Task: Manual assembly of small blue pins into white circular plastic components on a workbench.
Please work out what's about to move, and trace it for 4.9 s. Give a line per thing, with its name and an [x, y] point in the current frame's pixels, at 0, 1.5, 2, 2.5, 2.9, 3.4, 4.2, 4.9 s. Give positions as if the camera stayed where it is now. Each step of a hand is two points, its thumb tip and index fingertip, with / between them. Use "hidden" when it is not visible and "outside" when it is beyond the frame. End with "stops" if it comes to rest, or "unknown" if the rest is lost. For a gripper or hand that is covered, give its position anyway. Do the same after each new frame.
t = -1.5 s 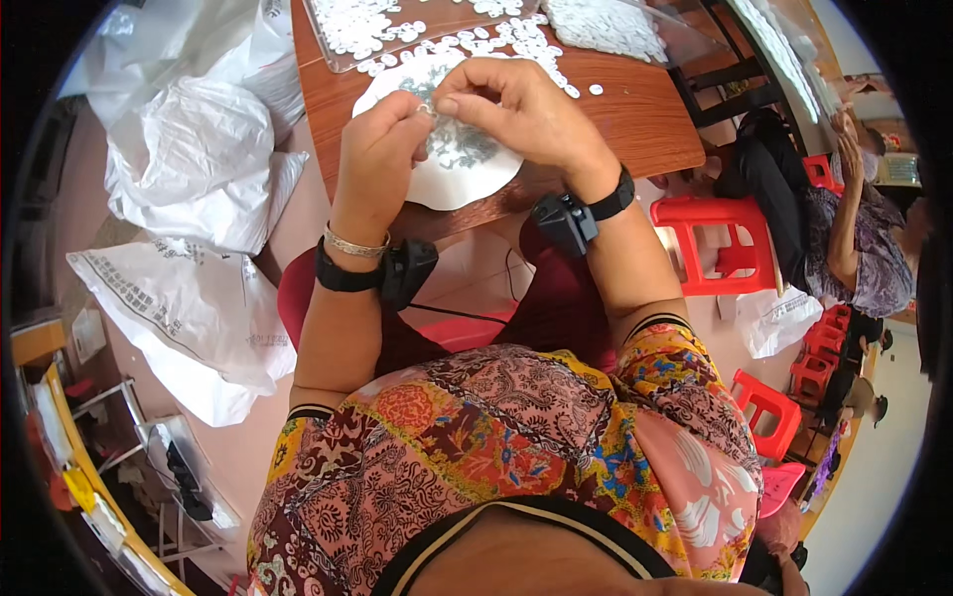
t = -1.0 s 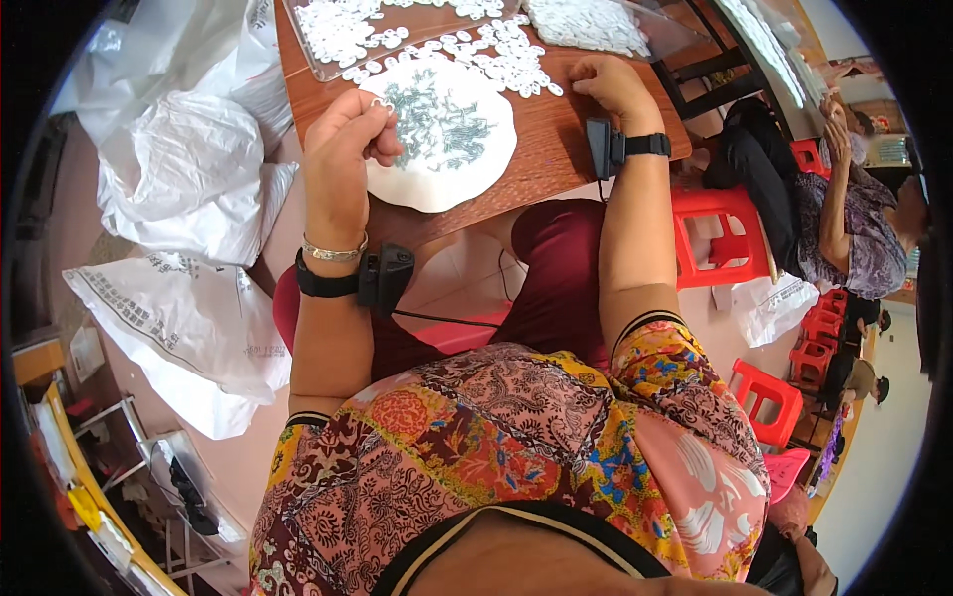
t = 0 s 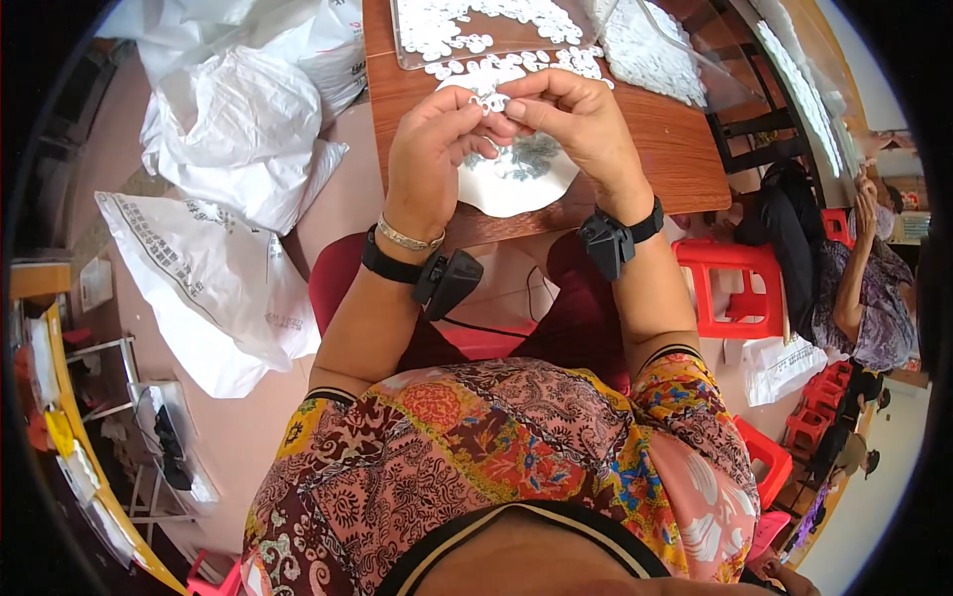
white plastic ring base: [482, 103] [486, 112] [488, 114] [486, 111] [491, 112] [495, 115] [483, 126] hidden
white oval plastic cap: [497, 101] [507, 94] [504, 97] [495, 104] [497, 105] [499, 110] [490, 122] hidden
left hand: [470, 105]/[490, 113] [483, 117]/[490, 130] [487, 117]/[494, 133] [484, 118]/[494, 132] [480, 110]/[498, 128] [478, 106]/[498, 121] [461, 117]/[485, 137] [407, 88]/[437, 88]
right hand: [514, 105]/[502, 93] [517, 101]/[506, 84] [516, 101]/[504, 86] [502, 122]/[495, 95] [501, 132]/[495, 99] [495, 128]/[494, 96] [483, 131]/[477, 114] outside

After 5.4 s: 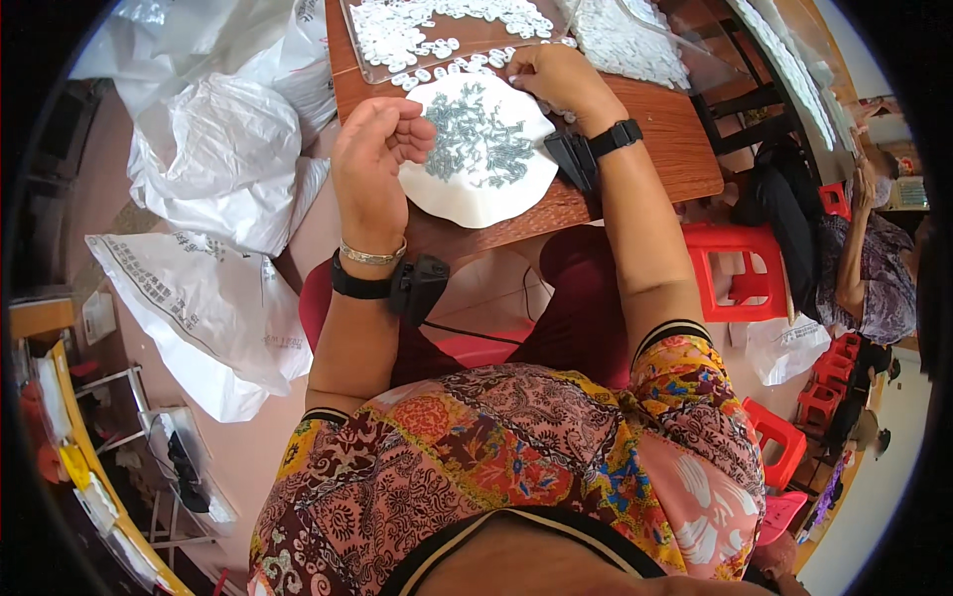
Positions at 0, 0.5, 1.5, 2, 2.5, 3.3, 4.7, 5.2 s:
white plastic ring base: hidden hidden [531, 64] [482, 92] [445, 114] [443, 122] [400, 109] [408, 111]
right hand: [520, 82]/[511, 74] [558, 69]/[556, 64] [534, 62]/[538, 58] [493, 92]/[487, 89] [463, 125]/[455, 109] [459, 119]/[450, 109] [469, 139]/[470, 139] [467, 136]/[469, 136]

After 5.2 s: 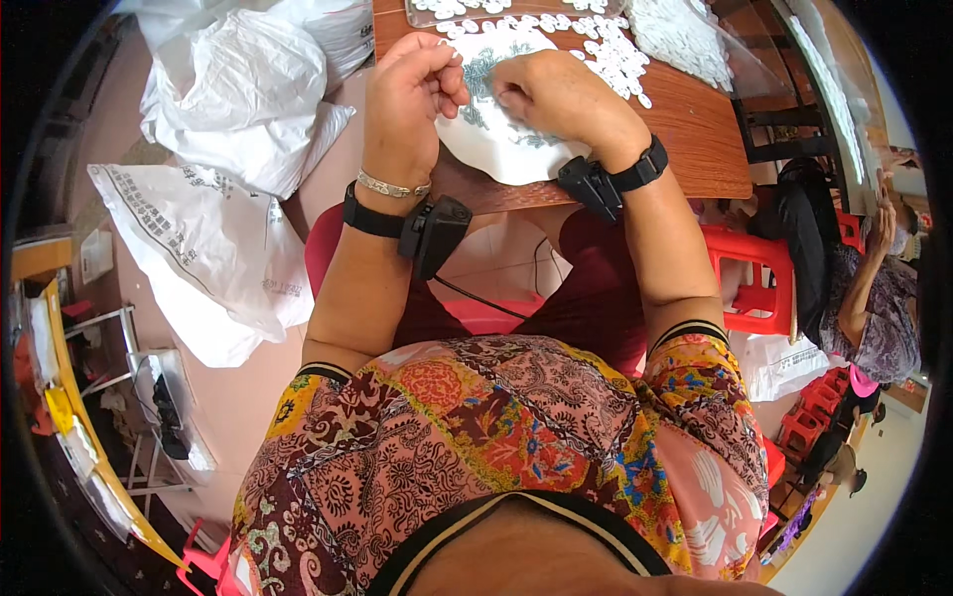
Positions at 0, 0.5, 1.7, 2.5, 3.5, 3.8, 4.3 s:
white plastic ring base: [454, 54] [490, 64] [501, 77] [487, 59] [501, 74] [500, 68] hidden
left hand: [439, 49]/[453, 60] [484, 69]/[485, 77] [498, 82]/[498, 93] [483, 64]/[486, 80] [501, 79]/[499, 95] [497, 76]/[496, 90] unknown
right hand: [508, 92]/[510, 93] [519, 36]/[518, 41] [533, 36]/[548, 60] [512, 54]/[508, 58] [518, 68]/[525, 72] [523, 60]/[529, 67] [517, 56]/[524, 58]

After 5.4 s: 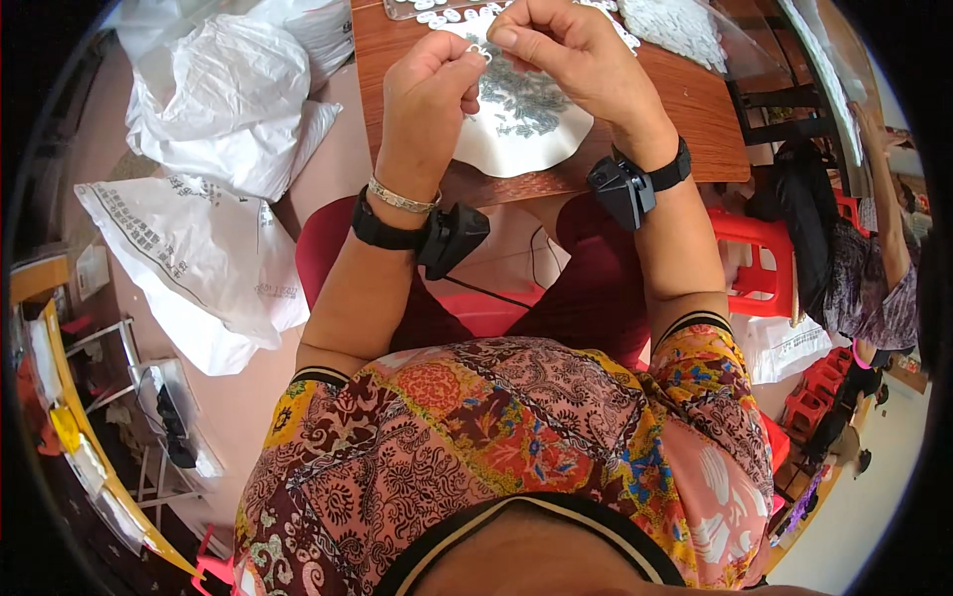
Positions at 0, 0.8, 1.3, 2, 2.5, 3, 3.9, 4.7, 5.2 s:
white plastic ring base: [478, 51] [473, 48] [474, 55] [477, 52] [477, 53] [477, 57] [478, 54] [420, 32] [424, 37]
left hand: [477, 58]/[481, 73] [472, 56]/[476, 69] [473, 58]/[476, 75] [476, 59]/[478, 75] [474, 58]/[477, 75] [474, 63]/[479, 84] [476, 60]/[479, 77] [407, 32]/[425, 47] [407, 32]/[426, 45]
right hand: [498, 29]/[501, 43] [491, 28]/[497, 49] [487, 42]/[494, 58] [497, 45]/[502, 54] [489, 35]/[496, 51] [491, 45]/[503, 51] [493, 44]/[497, 57] [503, 78]/[502, 69] [509, 74]/[516, 67]

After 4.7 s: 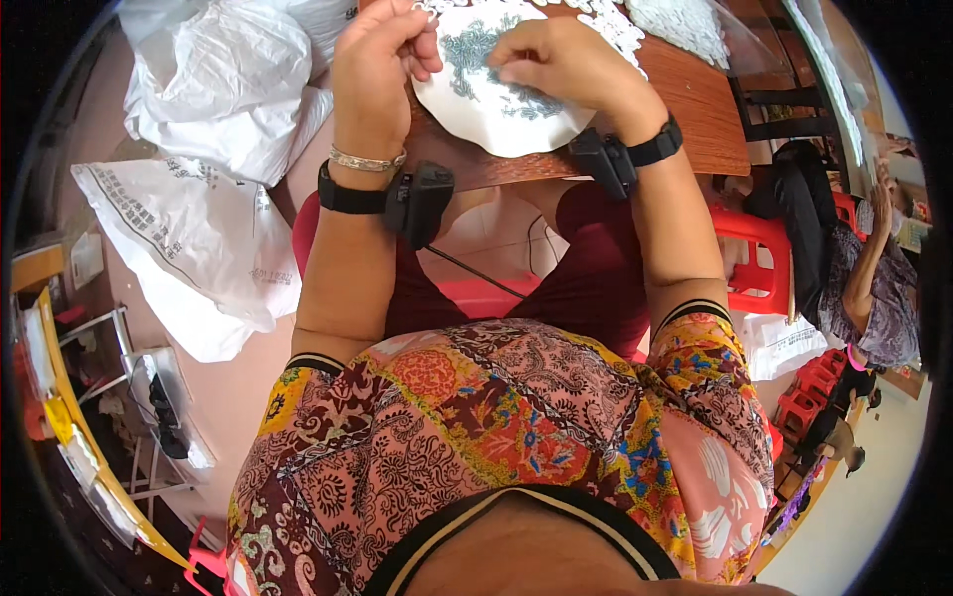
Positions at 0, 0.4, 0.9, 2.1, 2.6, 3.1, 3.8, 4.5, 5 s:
white plastic ring base: [427, 13] [431, 19] [433, 18] [455, 32] [457, 29] [484, 41] [495, 40] [502, 45] [502, 47]
white oval plastic cap: hidden hidden hidden hidden [608, 37] [566, 15] [515, 20] stops
left hand: [414, 13]/[431, 28] [414, 14]/[432, 27] [417, 16]/[435, 30] [442, 28]/[451, 39] [449, 29]/[458, 40] [476, 39]/[484, 52] [494, 44]/[497, 59] stops
right hand: [508, 63]/[506, 54] [513, 60]/[520, 54] [525, 46]/[529, 44] [611, 55]/[613, 50] [611, 38]/[607, 33] [573, 18]/[559, 7] [529, 26]/[508, 6] [533, 26]/[516, 11] [533, 27]/[515, 15]

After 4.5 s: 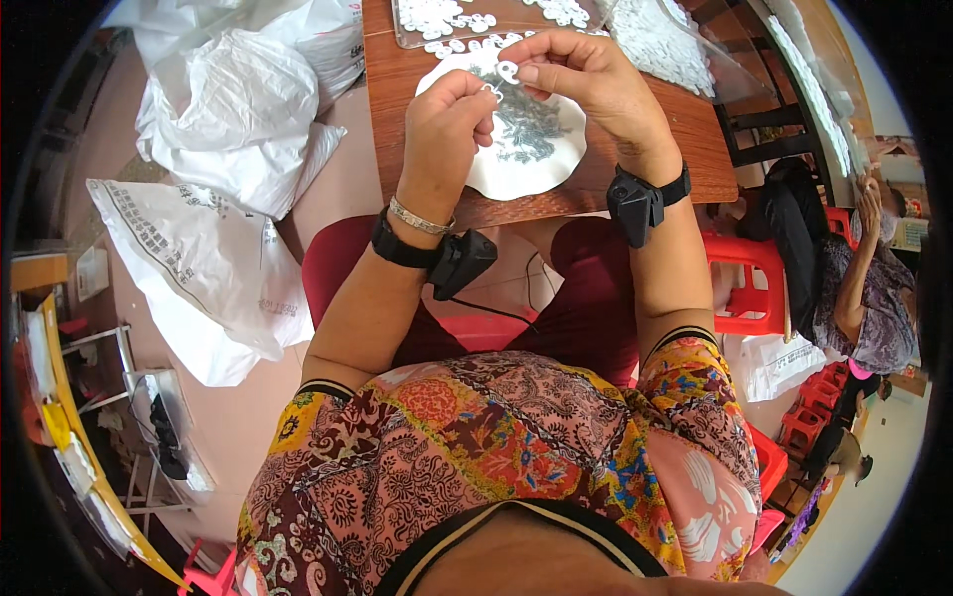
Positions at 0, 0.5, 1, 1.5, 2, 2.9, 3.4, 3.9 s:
white plastic ring base: [493, 92] [493, 94] [493, 95] [489, 90] [485, 95] [468, 94] hidden hidden
white oval plastic cap: [508, 72] [507, 73] [502, 79] [492, 81] [488, 89] [471, 91] hidden hidden
left hand: [490, 96]/[493, 110] [491, 96]/[494, 110] [492, 97]/[495, 109] [483, 92]/[491, 105] [479, 87]/[492, 104] [451, 84]/[475, 102] [417, 63]/[450, 77] [413, 64]/[445, 81]
right hand: [520, 74]/[505, 60] [520, 75]/[504, 63] [516, 79]/[499, 69] [502, 98]/[486, 74] [502, 109]/[479, 76] [470, 99]/[461, 83] outside [589, 58]/[584, 50]

